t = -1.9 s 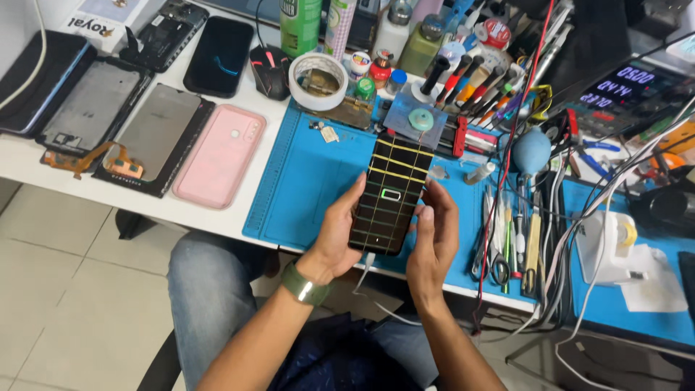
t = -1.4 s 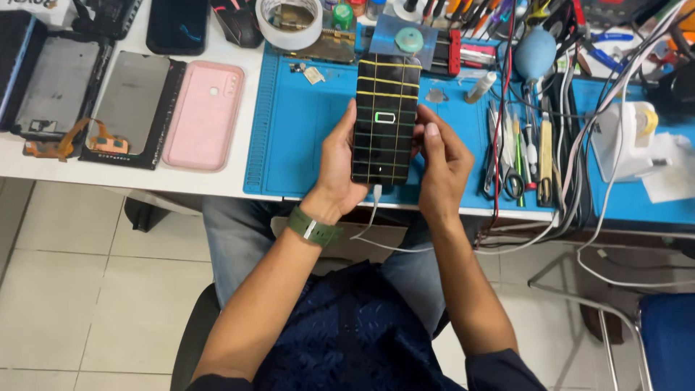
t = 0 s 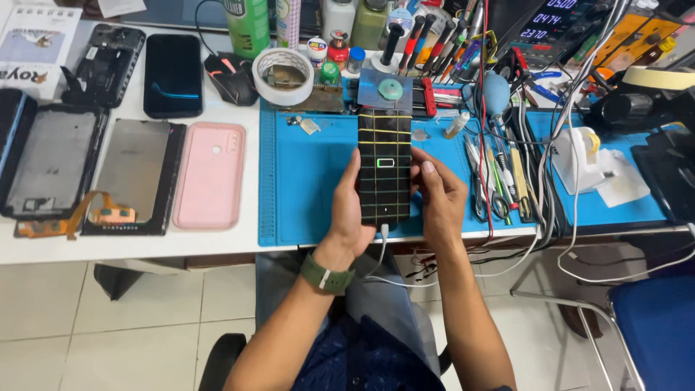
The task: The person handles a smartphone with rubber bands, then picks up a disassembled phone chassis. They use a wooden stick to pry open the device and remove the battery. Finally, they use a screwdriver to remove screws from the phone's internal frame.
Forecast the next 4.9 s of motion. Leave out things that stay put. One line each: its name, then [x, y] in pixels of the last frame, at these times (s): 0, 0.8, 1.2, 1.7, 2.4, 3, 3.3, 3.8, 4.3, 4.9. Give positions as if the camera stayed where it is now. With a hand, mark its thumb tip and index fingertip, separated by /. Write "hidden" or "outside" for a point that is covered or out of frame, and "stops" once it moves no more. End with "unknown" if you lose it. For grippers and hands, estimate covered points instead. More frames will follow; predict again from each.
smartphone wrapped in rubber bands: [384, 166] [384, 167] [392, 165] [386, 169] [400, 158] [413, 149] [397, 168] [389, 171] [383, 172] [381, 175]
left hand: [361, 157]/[388, 154] [359, 158]/[391, 154] [365, 156]/[406, 149] [360, 157]/[404, 154] [367, 133]/[427, 149] [385, 130]/[430, 136] [377, 149]/[405, 149] [362, 161]/[400, 165] [357, 161]/[381, 157] [356, 163]/[388, 157]
right hand: [428, 170]/[418, 156] [429, 176]/[421, 158] [388, 331]/[383, 320] unknown

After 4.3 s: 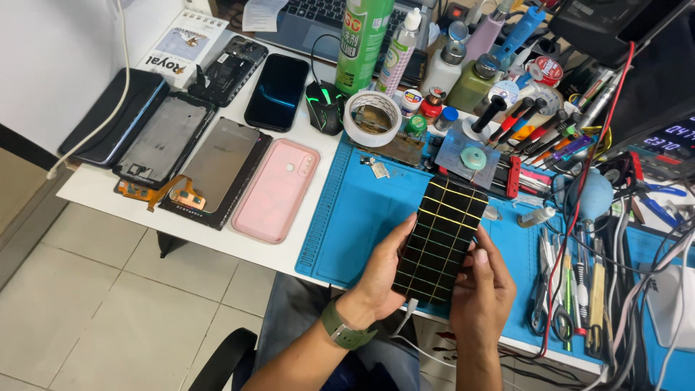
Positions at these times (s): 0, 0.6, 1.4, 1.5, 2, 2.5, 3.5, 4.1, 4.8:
smartphone wrapped in rubber bands: [440, 241] [436, 244] [438, 247] [438, 246] [438, 245] [432, 239] [438, 263] [420, 234] [451, 248]
left hand: [416, 224]/[442, 227] [414, 226]/[449, 230] [416, 229]/[449, 236] [416, 229]/[447, 230] [417, 228]/[453, 234] [407, 225]/[444, 225] [404, 254]/[428, 278] [411, 226]/[437, 215] [427, 262]/[421, 213]
right hand: [481, 259]/[481, 235] [469, 265]/[476, 240] [469, 265]/[477, 242] [469, 264]/[478, 243] [471, 264]/[477, 240] [463, 262]/[470, 236] [498, 250]/[496, 240] [470, 275]/[477, 233] [454, 297]/[446, 276]

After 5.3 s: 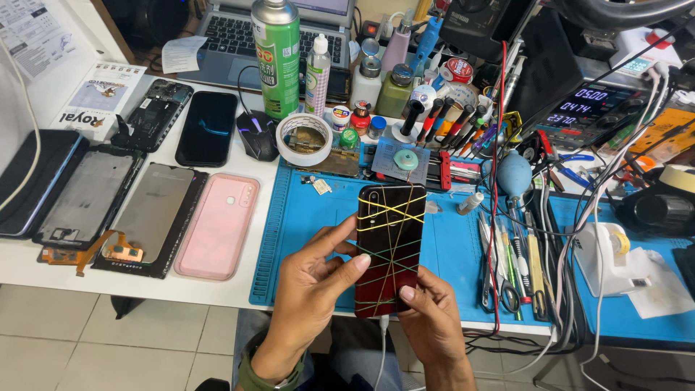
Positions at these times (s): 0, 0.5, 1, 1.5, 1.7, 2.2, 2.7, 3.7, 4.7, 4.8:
smartphone wrapped in rubber bands: [389, 250] [364, 235] [347, 242] [355, 246] [352, 246] [356, 251] [362, 255] [352, 246] [350, 239] [352, 236]
left hand: [366, 268]/[356, 222] [336, 255]/[369, 215] [307, 235]/[379, 228] [318, 240]/[383, 234] [319, 239]/[379, 232] [322, 241]/[381, 241] [328, 245]/[379, 252] [326, 234]/[366, 235] [330, 227]/[365, 232] [330, 224]/[366, 228]
right hand: [404, 294]/[390, 272] [357, 312]/[373, 264] [422, 264]/[403, 257] [413, 266]/[397, 262] [412, 266]/[394, 263] [396, 254]/[394, 220] [401, 253]/[383, 224] [432, 259]/[412, 251] [408, 249]/[392, 255] [409, 249]/[392, 257]

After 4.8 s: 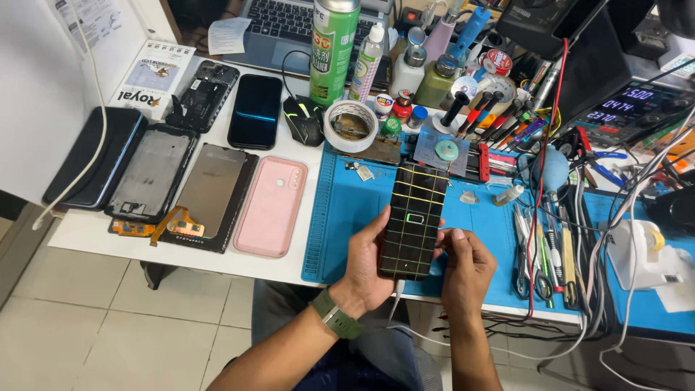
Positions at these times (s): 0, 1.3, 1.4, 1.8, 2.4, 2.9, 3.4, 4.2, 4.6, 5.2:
smartphone wrapped in rubber bands: [413, 222] [392, 230] [366, 226] [362, 224] [346, 237] stops
phone display panel with orange flex cable: [208, 193] [208, 193] [208, 193] [208, 193] [208, 193] [212, 190] [209, 194] [208, 206] [149, 180] [211, 204]
black Meetoo screen box: [240, 202] [240, 202] [240, 202] [240, 202] [240, 202] [240, 202] [240, 202] [240, 202] [210, 207] [361, 241]
left hand: [391, 209]/[424, 215] [370, 214]/[399, 225] [352, 202]/[338, 204] [359, 229]/[340, 200] [202, 246]/[192, 254] [235, 236]/[196, 219] [230, 243]/[186, 212] [224, 251]/[161, 221] [166, 231]/[121, 235] [224, 245]/[175, 203]
right hand: [458, 236]/[440, 242] [446, 239]/[431, 239] [447, 239]/[432, 241] [444, 240]/[429, 240] [444, 244]/[428, 243] [442, 244]/[427, 245] [431, 243]/[417, 245] [271, 246]/[255, 229] [216, 301]/[203, 250] [392, 321]/[374, 296]

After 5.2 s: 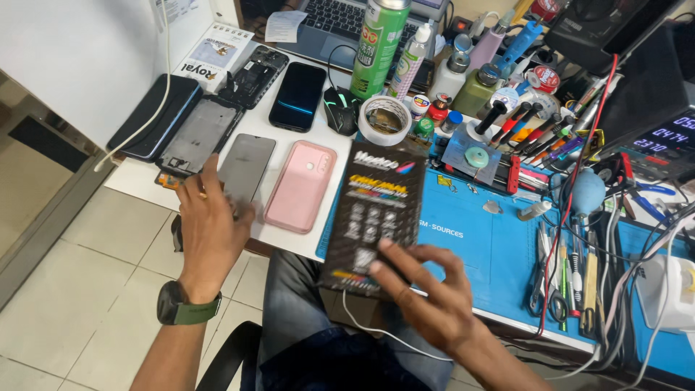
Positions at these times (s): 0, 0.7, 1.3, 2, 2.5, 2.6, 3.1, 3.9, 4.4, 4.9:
phone display panel with orange flex cable: [244, 172] [250, 170] [248, 169] [245, 163] [245, 161] [246, 164] [255, 163] [238, 197] [224, 192] [439, 207]
black Meetoo screen box: [375, 219] [403, 203] [252, 38] [205, 42] [204, 44] [214, 59] stops
left hand: [250, 210]/[215, 163] [247, 190]/[243, 172] [241, 180]/[238, 171] [245, 186]/[243, 175] [245, 188]/[243, 176] [247, 186]/[243, 174] [257, 187]/[253, 175] [240, 274]/[230, 226] [206, 252]/[215, 235] [418, 263]/[390, 207]
right hand: [392, 294]/[379, 270] [406, 266]/[404, 248] [250, 87]/[244, 60] [196, 67]/[192, 63] [250, 80]/[206, 63] [236, 57]/[202, 44] [385, 216]/[361, 200] [431, 253]/[419, 241] [425, 246]/[412, 234] [490, 178]/[491, 161]

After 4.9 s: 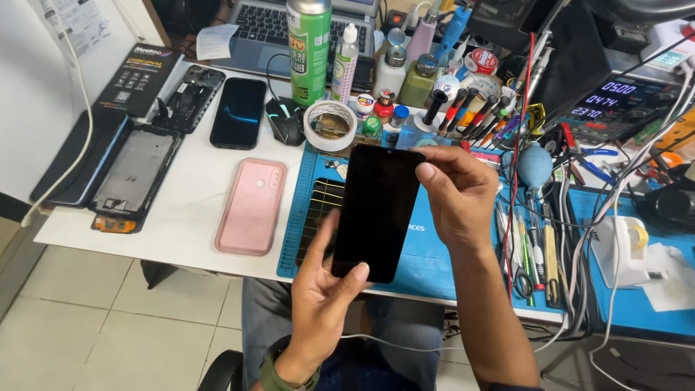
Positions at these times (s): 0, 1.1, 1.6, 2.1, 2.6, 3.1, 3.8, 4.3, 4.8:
phone display panel with orange flex cable: [377, 213] [378, 230] [380, 225] [368, 238] [368, 238] [367, 248] [380, 244] [385, 236] [366, 232]
left hand: [363, 275]/[332, 219] [383, 263]/[346, 215] [364, 268]/[343, 209] [364, 251]/[359, 231] [361, 250]/[359, 245] [361, 255]/[357, 257] [372, 255]/[367, 261] [373, 255]/[376, 257] [343, 236]/[354, 222]
right hand: [423, 175]/[422, 158] [433, 205]/[390, 185] [407, 206]/[396, 195] [391, 216]/[381, 205] [390, 219]/[381, 206] [376, 220]/[365, 216] [397, 219]/[387, 210] [406, 226]/[396, 229] [400, 223]/[381, 226]

